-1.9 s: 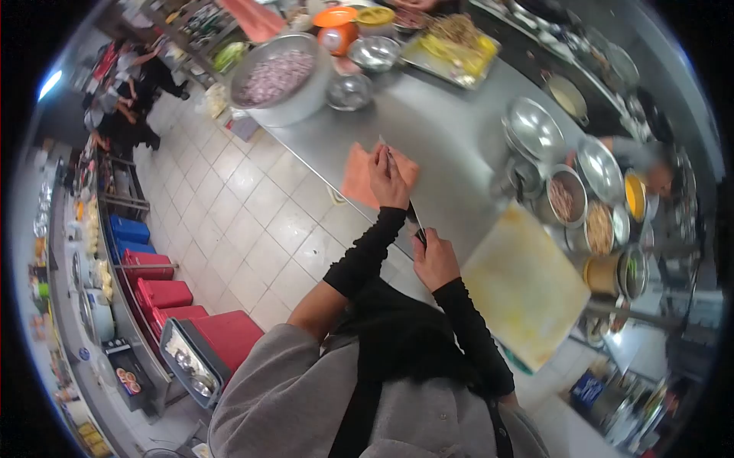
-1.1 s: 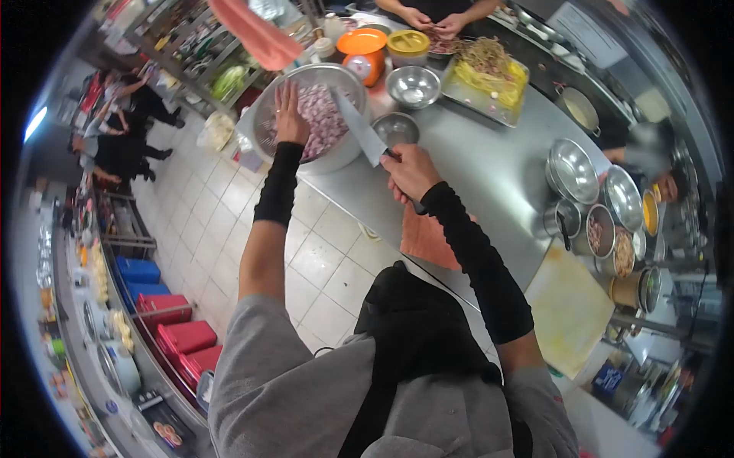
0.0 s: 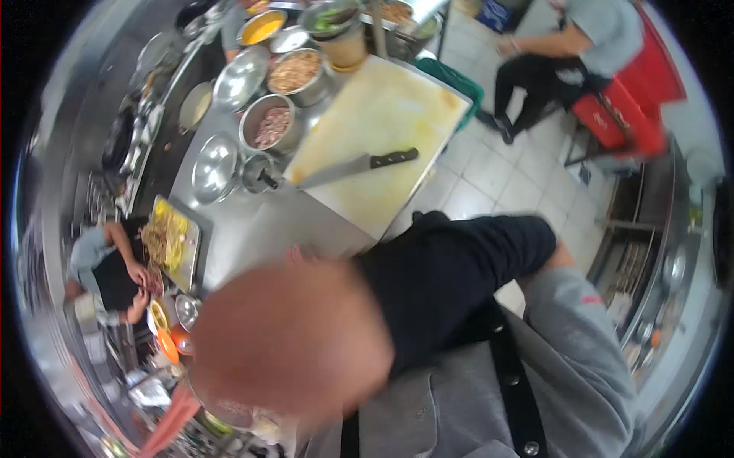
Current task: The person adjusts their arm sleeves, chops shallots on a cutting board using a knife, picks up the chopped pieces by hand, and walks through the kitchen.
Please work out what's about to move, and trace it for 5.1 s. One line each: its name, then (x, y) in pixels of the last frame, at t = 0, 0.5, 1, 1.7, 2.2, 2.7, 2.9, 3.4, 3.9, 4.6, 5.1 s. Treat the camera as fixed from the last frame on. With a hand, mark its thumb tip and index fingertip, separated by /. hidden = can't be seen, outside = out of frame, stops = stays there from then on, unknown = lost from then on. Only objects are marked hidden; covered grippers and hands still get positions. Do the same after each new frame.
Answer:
left hand: (314, 257)/(302, 243) (317, 258)/(300, 245) (313, 262)/(297, 248) (313, 259)/(297, 246) (289, 275)/(271, 279) (280, 247)/(256, 242) (281, 238)/(257, 231) (271, 220)/(248, 215) (278, 221)/(262, 214) (249, 250)/(231, 237) (188, 265)/(187, 267)
right hand: (287, 360)/(258, 353) (334, 376)/(319, 379) (353, 243)/(345, 240) (323, 370)/(310, 369) (331, 318)/(318, 312) (335, 306)/(329, 305) (332, 294)/(324, 290) (318, 278)/(322, 278) (312, 380)/(300, 379) (262, 258)/(252, 256) (450, 296)/(447, 297)

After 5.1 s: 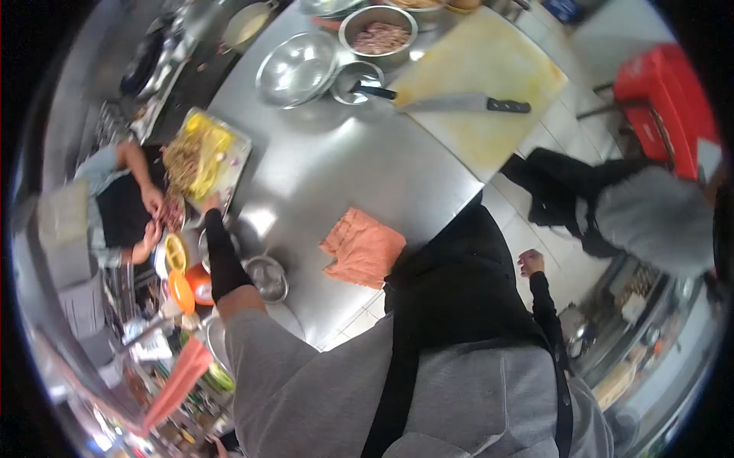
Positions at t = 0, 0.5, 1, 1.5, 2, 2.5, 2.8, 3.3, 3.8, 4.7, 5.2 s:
pale peeled shallot: hidden hidden hidden hidden hidden hidden (266, 195) (449, 185) (417, 229) (511, 180) hidden
purple peeled shallot: hidden hidden hidden hidden hidden hidden hidden (448, 200) (417, 244) hidden hidden
small purple peeled shallot: hidden hidden hidden hidden hidden hidden hidden (440, 197) (410, 239) hidden hidden
left hand: (223, 191)/(219, 194) (231, 168)/(220, 169) (238, 160)/(233, 155) (239, 162)/(237, 163) (232, 159)/(221, 154) (212, 162)/(212, 163) (246, 195)/(251, 183) (436, 180)/(444, 183) (408, 217)/(424, 223) (506, 169)/(512, 174) (468, 176)/(459, 185)
right hand: (524, 257)/(520, 258) (517, 237)/(524, 223) (626, 113)/(642, 104) (457, 227)/(458, 220) (478, 224)/(478, 215) (491, 185)/(491, 181) (506, 154)/(507, 148) (516, 166)/(516, 165) (510, 175)/(511, 175) (541, 139)/(541, 135) (603, 186)/(610, 188)

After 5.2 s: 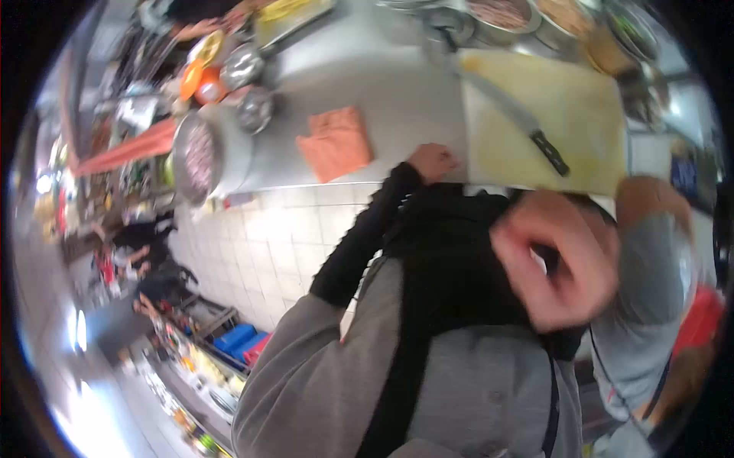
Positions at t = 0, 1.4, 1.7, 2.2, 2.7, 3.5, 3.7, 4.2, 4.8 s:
pale peeled shallot: hidden (485, 126) (477, 136) (482, 126) (475, 121) (501, 83) stops
left hand: (460, 161)/(448, 163) (488, 135)/(487, 125) (491, 145)/(484, 137) (487, 130)/(480, 126) (480, 114)/(480, 113) (504, 89)/(505, 80) stops
right hand: (508, 221)/(513, 231) (558, 166)/(565, 155) (559, 163)/(562, 154) (557, 165)/(560, 155) (546, 156)/(556, 147) (534, 158)/(545, 155) stops

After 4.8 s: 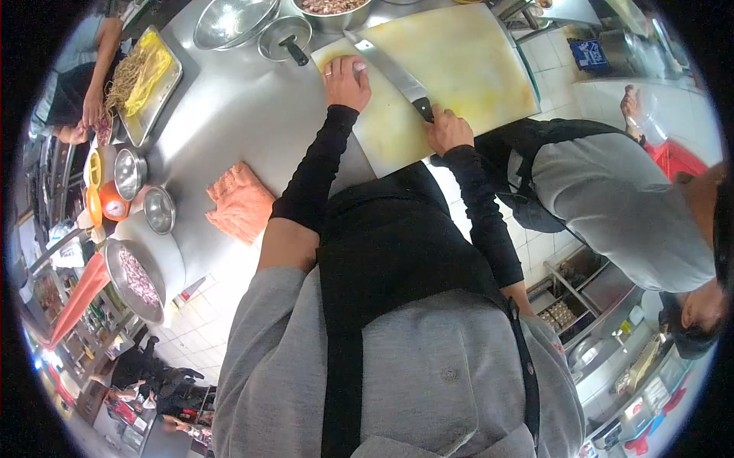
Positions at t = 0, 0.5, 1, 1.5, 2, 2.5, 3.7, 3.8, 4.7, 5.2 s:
black-handled chef's knife: (403, 80) (406, 82) (406, 82) (407, 85) (408, 84) (405, 82) (476, 76) (479, 78) (480, 95) (472, 97)
pale peeled shallot: (359, 66) (360, 65) (359, 65) (382, 82) (393, 96) (390, 94) (451, 70) (450, 71) hidden hidden
left hand: (364, 71)/(359, 62) (364, 72)/(360, 62) (364, 70)/(359, 61) (386, 87)/(384, 77) (397, 104)/(400, 87) (390, 101)/(391, 84) (453, 77)/(448, 64) (451, 75)/(446, 62) (453, 84)/(456, 79) (443, 95)/(447, 78)
right hand: (427, 125)/(438, 115) (446, 80)/(432, 98) (621, 188)/(571, 166) (434, 126)/(446, 113) (432, 126)/(445, 116) (431, 126)/(442, 115) (501, 104)/(507, 103) (504, 107)/(510, 106) (502, 122)/(508, 121) (493, 126)/(496, 125)

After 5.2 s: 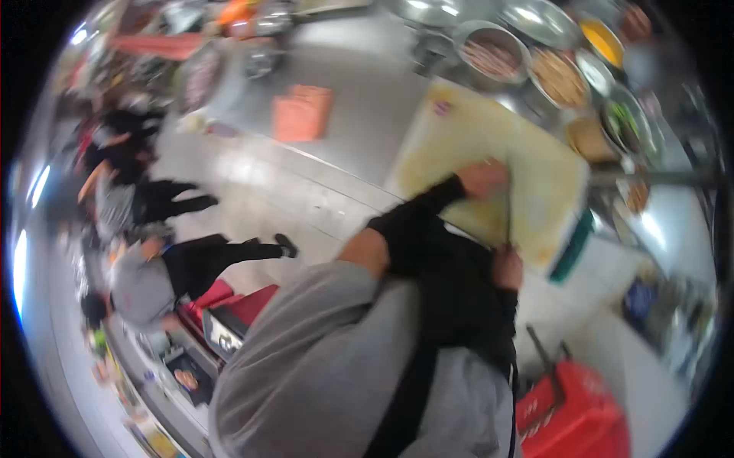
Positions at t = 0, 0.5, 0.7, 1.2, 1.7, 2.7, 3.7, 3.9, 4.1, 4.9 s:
left hand: (488, 191)/(503, 183) (499, 182)/(508, 182) (499, 184)/(507, 183) (499, 181)/(509, 180) (507, 185)/(513, 182) (507, 184)/(513, 184) (506, 186)/(512, 185) (511, 191)/(513, 185) (507, 186)/(512, 185) (502, 184)/(511, 183)
right hand: (498, 248)/(503, 251) (510, 248)/(516, 259) stops

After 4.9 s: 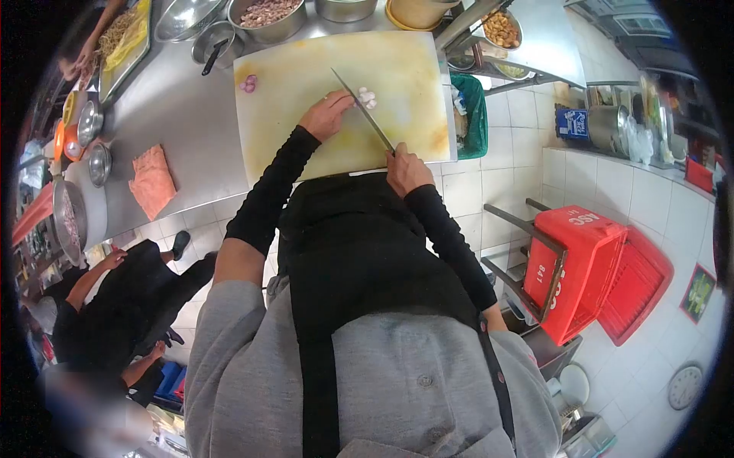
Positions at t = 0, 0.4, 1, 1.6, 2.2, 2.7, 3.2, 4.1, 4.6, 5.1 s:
black-handled chef's knife: (369, 118) (369, 118) (368, 115) (367, 124) (386, 120) (383, 118) (386, 122) (389, 115) (390, 118) (384, 114)
pale peeled shallot: (359, 100) (358, 99) (363, 97) (382, 91) stops
purple peeled shallot: (249, 87) (249, 87) (249, 87) (305, 92) (374, 105) (366, 110) (366, 105) stops
left hand: (344, 108)/(351, 100) (343, 108)/(350, 100) (342, 110)/(352, 100) (282, 83)/(277, 68) (376, 115)/(374, 104) (362, 115)/(363, 105) (360, 112)/(365, 107) stops
right hand: (389, 154)/(403, 158) (389, 152)/(404, 157) (388, 151)/(402, 155) (391, 161)/(402, 163) (402, 151)/(412, 155) (401, 154)/(412, 158) (408, 158)/(420, 161) (408, 148)/(419, 153) stops

